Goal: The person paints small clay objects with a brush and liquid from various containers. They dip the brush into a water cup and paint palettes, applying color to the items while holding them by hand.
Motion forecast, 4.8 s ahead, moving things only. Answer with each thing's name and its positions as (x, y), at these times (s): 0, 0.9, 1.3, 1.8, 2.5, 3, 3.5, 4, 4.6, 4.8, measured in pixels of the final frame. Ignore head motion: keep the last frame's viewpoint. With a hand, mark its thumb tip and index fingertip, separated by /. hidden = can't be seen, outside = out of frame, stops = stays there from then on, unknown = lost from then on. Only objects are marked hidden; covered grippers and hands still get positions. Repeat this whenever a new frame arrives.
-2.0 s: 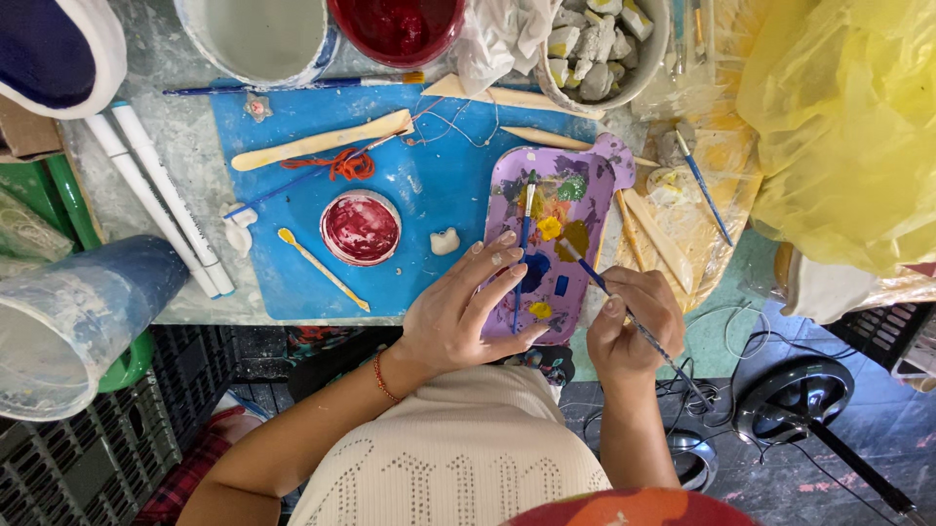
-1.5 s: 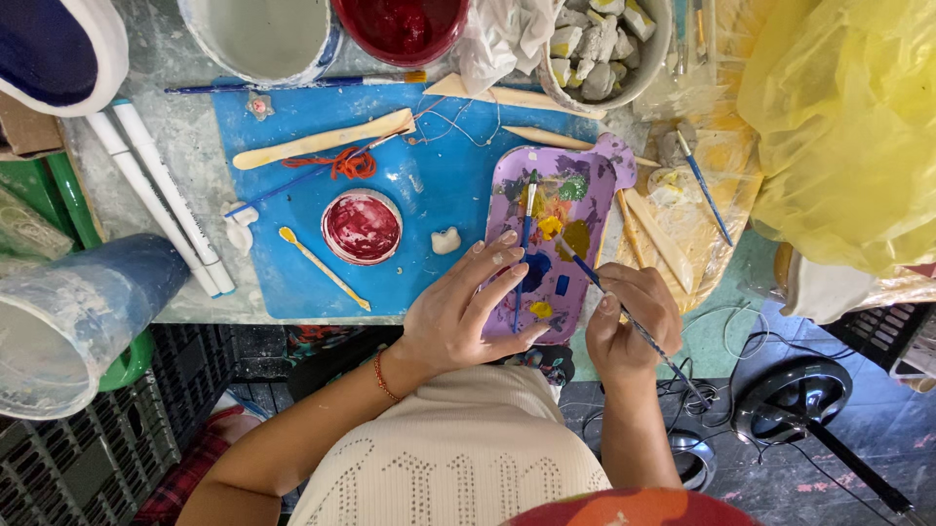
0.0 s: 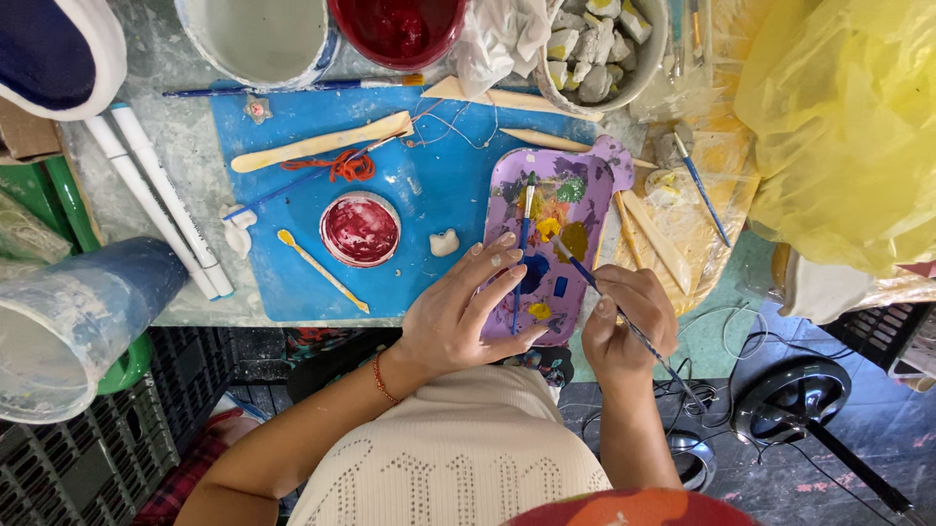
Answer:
long blue paintbrush with yellow-coated tip: (626, 319) (632, 317) (658, 300) (672, 293) (651, 321) (657, 331) outside hidden hidden hidden
small white clay figure: (443, 243) (443, 243) (443, 243) (443, 243) (443, 243) (443, 243) (518, 232) hidden hidden hidden
left hand: (542, 329)/(520, 265) (541, 327)/(521, 266) (541, 328)/(519, 267) (540, 335)/(517, 273) (471, 394)/(446, 386) (416, 303)/(395, 257) (499, 397)/(481, 370) unknown
right hand: (602, 287)/(618, 283) (612, 288)/(628, 282) (661, 295)/(666, 283) (679, 287)/(674, 292) (662, 313)/(634, 329) (675, 328)/(657, 332) outside/(935, 406) unknown

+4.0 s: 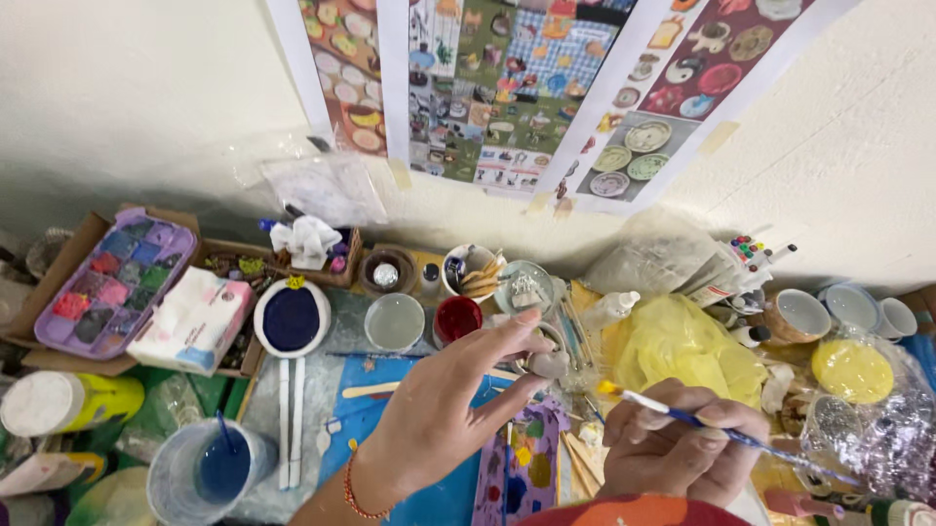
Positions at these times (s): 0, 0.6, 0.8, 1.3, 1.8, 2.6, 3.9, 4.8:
long blue paintbrush with yellow-coated tip: (724, 431) (700, 413) (696, 411) (678, 368) (666, 360) (704, 377) (682, 398) (684, 393)
small white clay figure: (546, 361) (517, 328) (523, 330) (498, 287) (497, 286) (524, 326) (531, 336) (528, 335)
left hand: (539, 388)/(525, 309) (509, 350)/(480, 258) (515, 354)/(485, 254) (497, 317)/(455, 220) (498, 317)/(467, 236) (512, 349)/(489, 278) (513, 350)/(503, 282) (511, 348)/(499, 283)
right hand: (684, 402)/(689, 410) (666, 408)/(684, 396) (662, 398)/(672, 383) (677, 369)/(676, 350) (663, 349)/(642, 338) (675, 378)/(680, 355) (652, 388)/(662, 366) (665, 382)/(675, 371)

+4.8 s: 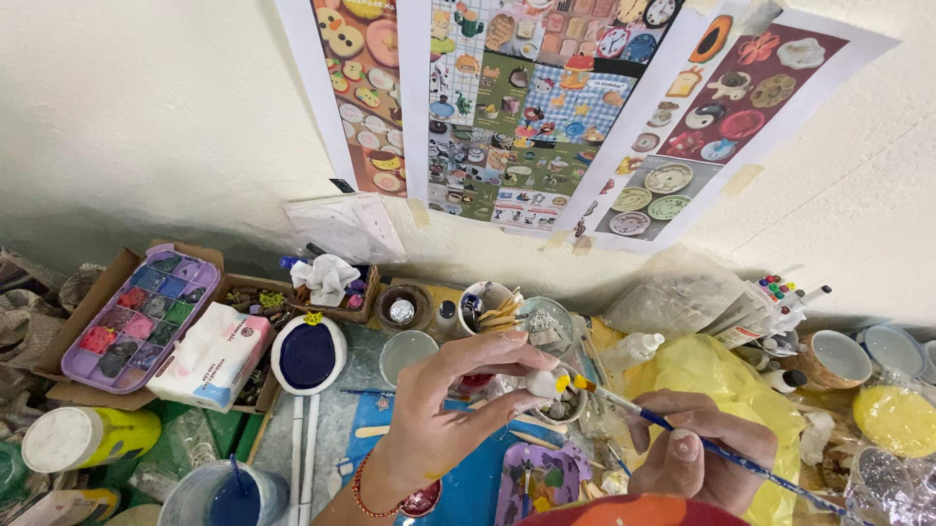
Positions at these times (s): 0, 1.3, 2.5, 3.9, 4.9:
long blue paintbrush with yellow-coated tip: (711, 447) (702, 457) (706, 458) (717, 462) (737, 472)
small white clay figure: (547, 383) (548, 381) (546, 384) (550, 390) (554, 401)
right hand: (690, 436)/(700, 424) (676, 445)/(673, 426) (674, 444)/(681, 423) (692, 440)/(699, 432) (706, 452)/(711, 445)

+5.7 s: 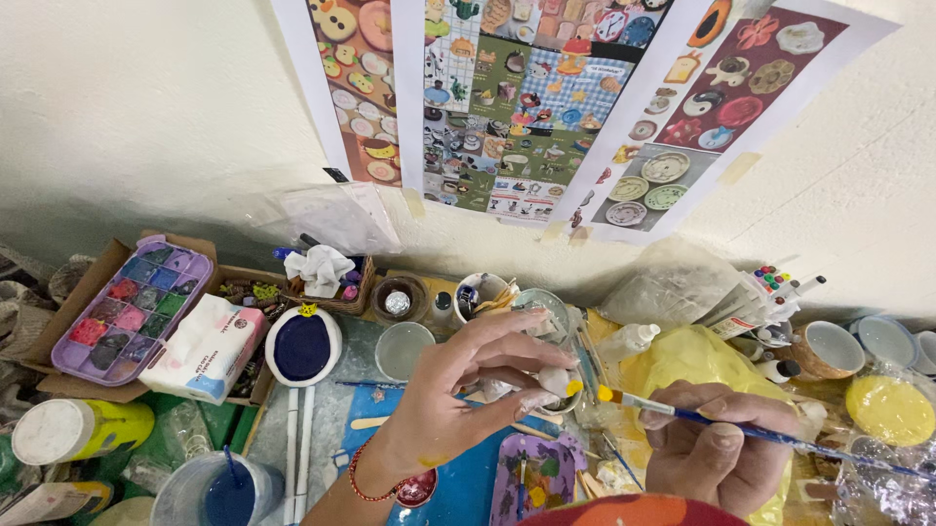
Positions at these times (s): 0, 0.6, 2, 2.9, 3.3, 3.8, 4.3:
long blue paintbrush with yellow-coated tip: (760, 434) (736, 455) (602, 467) (650, 424) (654, 435) (724, 443) (701, 455)
small white clay figure: (557, 381) (558, 384) (538, 361) (582, 360) (562, 393) (551, 360) (547, 368)
left hand: (530, 398)/(536, 310) (550, 410)/(549, 313) (546, 379)/(507, 316) (557, 399)/(557, 318) (544, 409)/(564, 364) (527, 374)/(548, 336) (527, 387)/(538, 346)
right hand: (728, 430)/(713, 421) (698, 444)/(701, 426) (584, 454)/(598, 444) (565, 379)/(634, 405) (562, 417)/(633, 427) (786, 496)/(716, 426) (680, 433)/(694, 413)

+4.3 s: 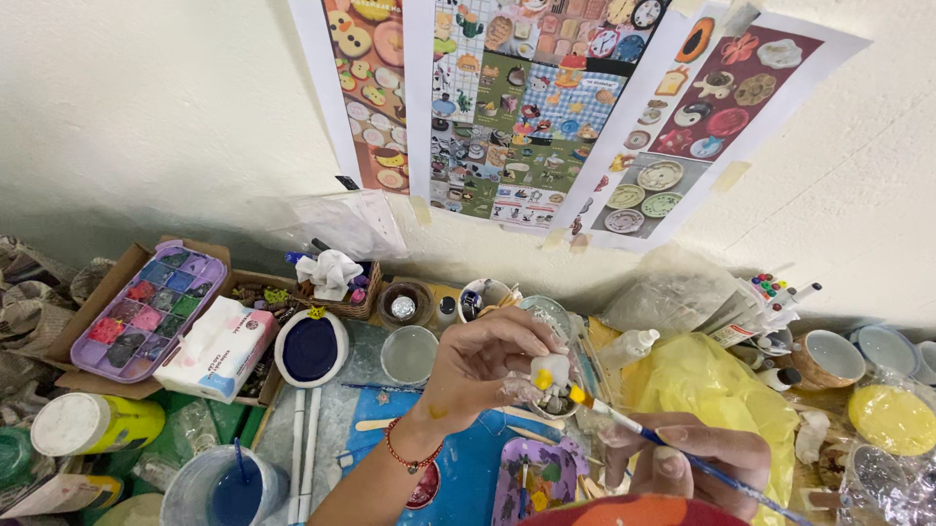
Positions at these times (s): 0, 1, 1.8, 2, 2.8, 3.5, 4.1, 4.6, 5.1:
long blue paintbrush with yellow-coated tip: (699, 463) (686, 465) (682, 472) (686, 473) (682, 474) (696, 463) (717, 459) (735, 457) (702, 473)
small white clay figure: (548, 373) (553, 384) stops
left hand: (529, 391)/(541, 351) (534, 404)/(548, 363) (535, 410)/(541, 369) (534, 410)/(543, 371) (538, 411)/(545, 369) (531, 403)/(547, 364) (533, 410)/(549, 378) (531, 409)/(549, 376) (526, 406)/(546, 368)
right hand: (678, 440)/(693, 422) (656, 442)/(675, 432) (647, 446)/(646, 446) (650, 442)/(640, 447) (654, 447)/(638, 447) (681, 439)/(700, 438) (676, 422)/(688, 425) (683, 415)/(688, 429) (681, 439)/(698, 445)

